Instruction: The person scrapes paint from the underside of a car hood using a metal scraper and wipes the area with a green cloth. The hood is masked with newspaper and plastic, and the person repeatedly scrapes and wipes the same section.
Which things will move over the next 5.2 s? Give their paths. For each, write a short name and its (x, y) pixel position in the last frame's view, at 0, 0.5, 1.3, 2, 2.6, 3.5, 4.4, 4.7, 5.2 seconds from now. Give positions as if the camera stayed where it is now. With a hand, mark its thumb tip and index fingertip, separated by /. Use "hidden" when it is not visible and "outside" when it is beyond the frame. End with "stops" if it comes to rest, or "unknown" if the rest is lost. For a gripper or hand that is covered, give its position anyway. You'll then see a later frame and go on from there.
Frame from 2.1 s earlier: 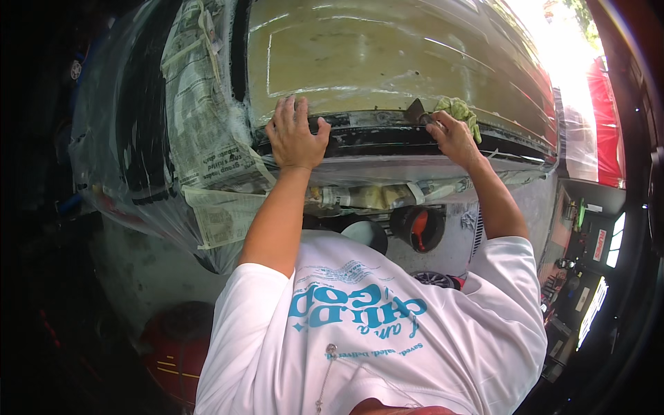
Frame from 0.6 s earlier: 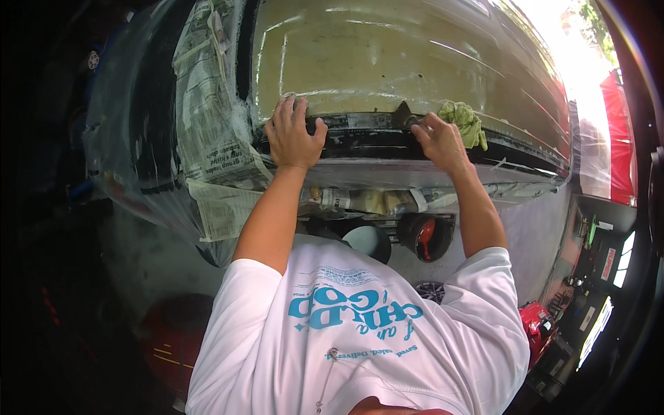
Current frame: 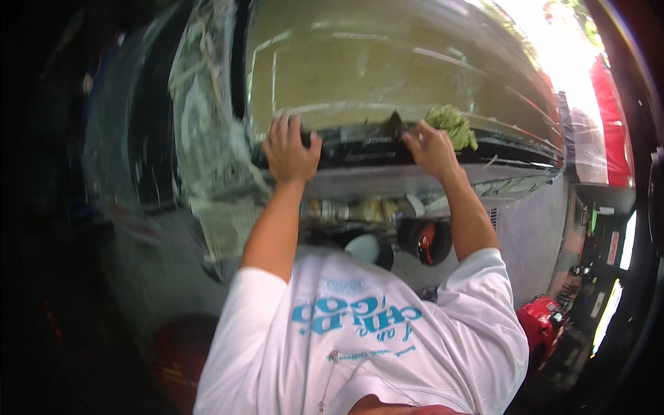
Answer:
metal paint scraper: (396, 128) (395, 128) (416, 145) (411, 138) (412, 134) (401, 131) (413, 132) (403, 136) (409, 136)
right hand: (405, 136)/(416, 136) (403, 137)/(411, 133) (410, 156)/(422, 140) (412, 144)/(417, 133) (412, 141)/(420, 133) (401, 135)/(409, 128) (414, 136)/(419, 129) (406, 145)/(410, 133) (405, 144)/(413, 131)

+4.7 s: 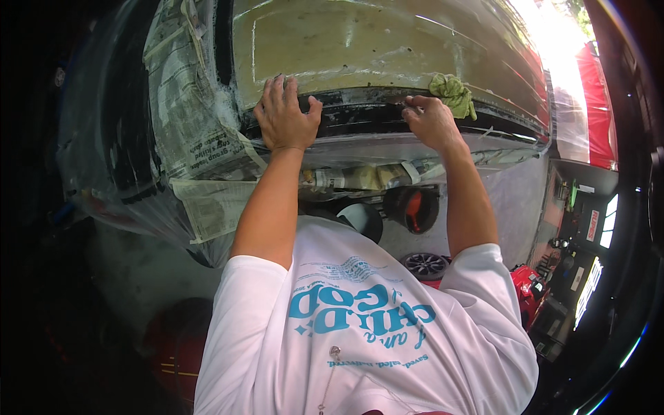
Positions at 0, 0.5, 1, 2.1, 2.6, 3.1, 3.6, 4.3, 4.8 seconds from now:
metal paint scraper: (405, 104) (410, 104) (410, 99) (407, 104) (397, 104) (383, 91) (399, 89) (384, 90) (380, 84)
right hand: (409, 113)/(412, 101) (407, 112)/(414, 100) (411, 113)/(418, 101) (409, 112)/(415, 100) (393, 112)/(404, 102) (389, 100)/(387, 86) (409, 102)/(416, 94) (392, 102)/(397, 93) (386, 97)/(394, 94)

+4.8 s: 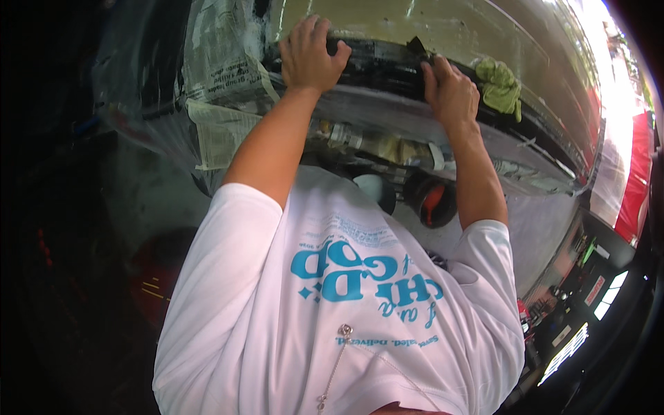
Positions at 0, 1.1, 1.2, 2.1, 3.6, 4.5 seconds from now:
metal paint scraper: (420, 51) (401, 49) (390, 47) (393, 49) (405, 59) (398, 50)
right hand: (424, 65)/(434, 66) (415, 65)/(423, 61) (402, 59)/(412, 55) (402, 62)/(414, 60) (402, 68)/(414, 62) (409, 63)/(423, 62)

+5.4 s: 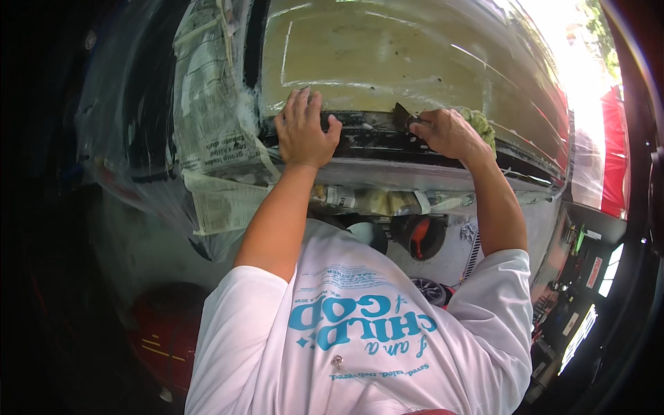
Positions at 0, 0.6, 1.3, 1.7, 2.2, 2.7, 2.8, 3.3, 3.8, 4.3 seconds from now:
metal paint scraper: (406, 118) (408, 118) (421, 122) (426, 119) (419, 116) (413, 120) (422, 116) (422, 119) (397, 121) (422, 124)
right hand: (415, 126)/(423, 124) (421, 130)/(431, 128) (430, 132)/(444, 136) (430, 126)/(441, 126) (427, 128)/(438, 129) (425, 127)/(437, 126) (428, 125)/(439, 125) (425, 130)/(439, 129) (408, 129)/(424, 126) (425, 132)/(441, 131)

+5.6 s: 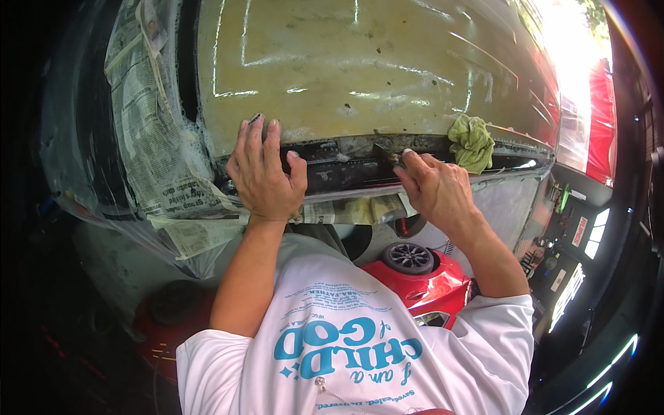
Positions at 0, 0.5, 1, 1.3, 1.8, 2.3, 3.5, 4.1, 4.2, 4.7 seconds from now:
metal paint scraper: (391, 156) (406, 153) (483, 164) (456, 226) (458, 285) (409, 266) (338, 285) (356, 274) (362, 275) (359, 302)
left hand: (287, 153)/(275, 121) (290, 153)/(276, 121) (286, 147)/(274, 118) (284, 135)/(271, 110) (281, 120)/(267, 97) (288, 116)/(275, 90) (316, 112)/(302, 79) (302, 109)/(297, 81) (306, 110)/(297, 82) (463, 152)/(480, 123)
right hand: (404, 171)/(416, 167) (420, 168)/(432, 164) (475, 183)/(468, 179) (449, 236)/(437, 227) (452, 289)/(447, 278) (402, 266)/(404, 264) (331, 293)/(333, 288) (349, 278)/(352, 277) (355, 278)/(357, 277) (352, 303)/(351, 303)

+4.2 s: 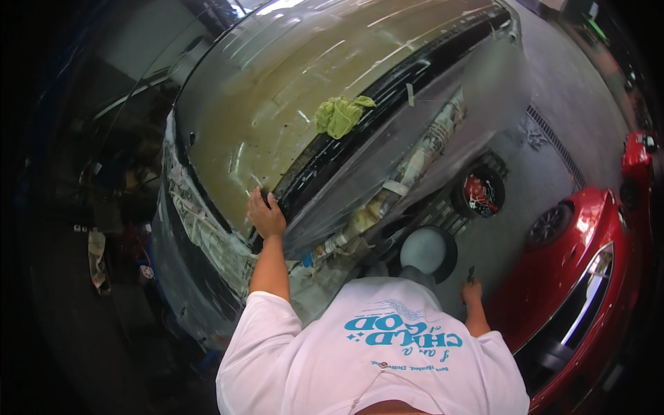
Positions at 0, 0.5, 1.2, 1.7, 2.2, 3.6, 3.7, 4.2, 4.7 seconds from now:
metal paint scraper: (471, 275) (478, 302) (482, 262) (463, 255) (503, 262) (378, 86) (386, 78) (361, 95) (353, 103)
green cloth: (340, 115) (356, 107) (342, 177) (291, 199) (292, 196) (273, 189) stops
left hand: (271, 194)/(258, 187) (361, 120)/(340, 98) (344, 193)/(324, 174) (297, 209)/(277, 197) (296, 208)/(277, 195) (283, 185)/(265, 202) (282, 185)/(264, 202) (284, 185)/(265, 201) (287, 181)/(267, 196)
right hand: (464, 282)/(469, 280) (470, 307)/(471, 307) (475, 271)/(480, 268) (459, 264)/(466, 258) (494, 264)/(504, 262) (396, 81)/(381, 76) (402, 76)/(386, 72) (375, 92)/(361, 89) (367, 98)/(354, 94)

